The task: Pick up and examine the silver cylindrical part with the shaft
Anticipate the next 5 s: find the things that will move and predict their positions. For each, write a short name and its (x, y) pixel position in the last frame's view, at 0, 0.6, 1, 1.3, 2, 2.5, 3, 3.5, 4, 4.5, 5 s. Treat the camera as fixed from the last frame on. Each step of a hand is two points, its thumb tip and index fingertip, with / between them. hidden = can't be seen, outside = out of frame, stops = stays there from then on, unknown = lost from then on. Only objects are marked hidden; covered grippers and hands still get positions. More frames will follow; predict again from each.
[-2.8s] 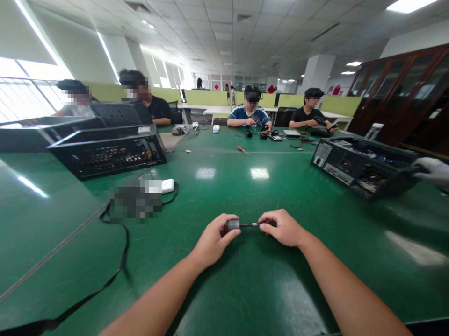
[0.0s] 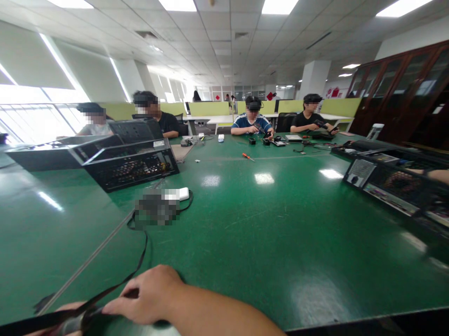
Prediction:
silver cylindrical part with shaft: hidden (140, 315) (254, 230) (249, 224) stops
small dark coil spring: (100, 311) (159, 310) (264, 230) (258, 223) (258, 225) (259, 226) (259, 226) (260, 225) (261, 224) (262, 224) hidden
right hand: (97, 321)/(117, 305) (150, 288)/(164, 299) (273, 207)/(260, 218) (259, 227)/(254, 222) (257, 229)/(256, 232) (257, 228)/(255, 233) (258, 228)/(256, 232) stops

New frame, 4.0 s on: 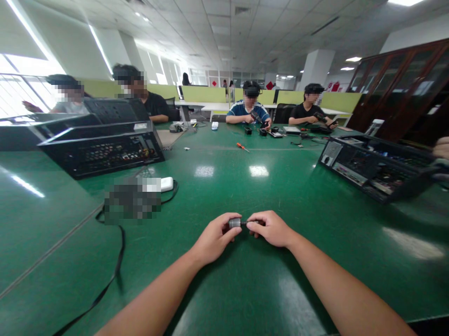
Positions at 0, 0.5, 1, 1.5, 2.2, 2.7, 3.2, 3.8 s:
small dark coil spring: (250, 223) (252, 223) hidden hidden hidden (262, 219) (264, 218) (281, 217)
right hand: (248, 226)/(246, 230) (248, 225)/(247, 231) (249, 225)/(249, 230) (250, 225)/(250, 230) (252, 223)/(252, 229) (254, 222)/(255, 228) (257, 221)/(257, 228) (278, 213)/(280, 222)

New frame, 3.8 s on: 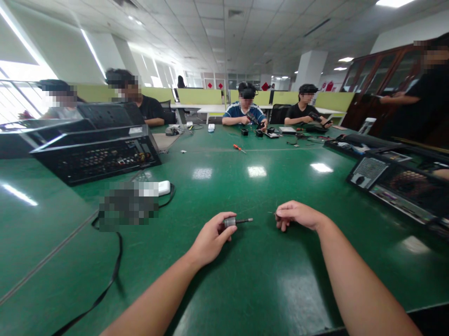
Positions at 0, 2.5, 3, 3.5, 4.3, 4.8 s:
silver cylindrical part with shaft: (232, 222) (173, 296) (230, 221) stops
small dark coil spring: (278, 217) (190, 294) (240, 220) (243, 223) stops
left hand: (235, 227)/(236, 217) (171, 305)/(178, 277) (234, 227)/(235, 217) stops
right hand: (275, 213)/(277, 221) (233, 224)/(222, 221) (245, 231)/(241, 211) (241, 227)/(238, 226) stops

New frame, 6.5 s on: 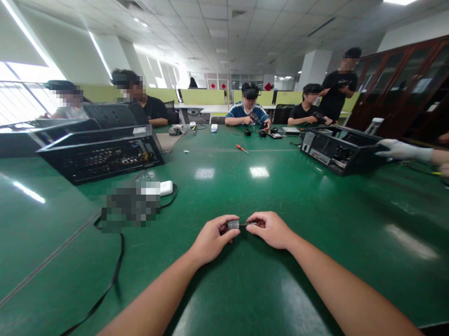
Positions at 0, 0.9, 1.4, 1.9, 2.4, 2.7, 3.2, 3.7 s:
small dark coil spring: (250, 224) (251, 222) (255, 222) (258, 221) (261, 221) (263, 221) stops
right hand: (248, 229)/(245, 226) (249, 227)/(246, 225) (250, 226)/(247, 224) (251, 227)/(249, 224) (253, 226)/(252, 224) (255, 225)/(254, 224) (256, 226)/(254, 225) (259, 225)/(258, 225)

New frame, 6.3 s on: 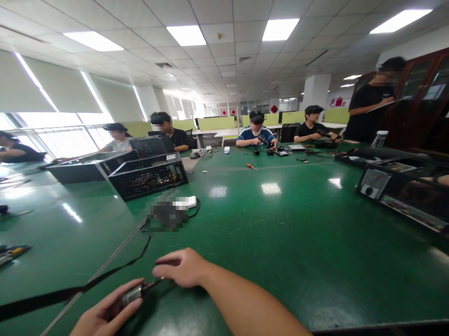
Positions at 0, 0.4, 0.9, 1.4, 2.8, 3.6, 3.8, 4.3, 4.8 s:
silver cylindrical part with shaft: (212, 255) (249, 239) (251, 228) (252, 230) (251, 229) stops
small dark coil spring: (152, 285) (259, 238) (258, 227) (261, 229) (262, 229) (264, 228) (264, 227) (266, 226) (269, 225)
right hand: (154, 276)/(156, 267) (259, 213)/(253, 219) (260, 226)/(258, 231) (260, 233)/(257, 229) (260, 232)/(257, 230) (262, 232)/(260, 230) stops

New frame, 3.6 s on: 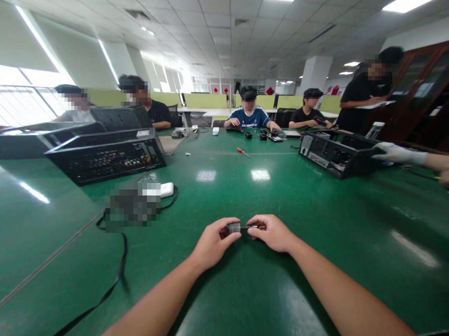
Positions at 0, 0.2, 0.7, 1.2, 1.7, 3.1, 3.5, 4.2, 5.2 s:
small dark coil spring: (250, 227) (252, 226) (253, 225) (257, 223) (258, 223) (260, 221) (261, 221) (289, 223) (102, 277)
right hand: (249, 232)/(246, 228) (249, 231)/(246, 228) (249, 230)/(247, 227) (250, 229)/(248, 225) (251, 228)/(250, 225) (254, 227)/(251, 223) (254, 226)/(252, 223) (286, 228)/(282, 225) (85, 295)/(86, 284)

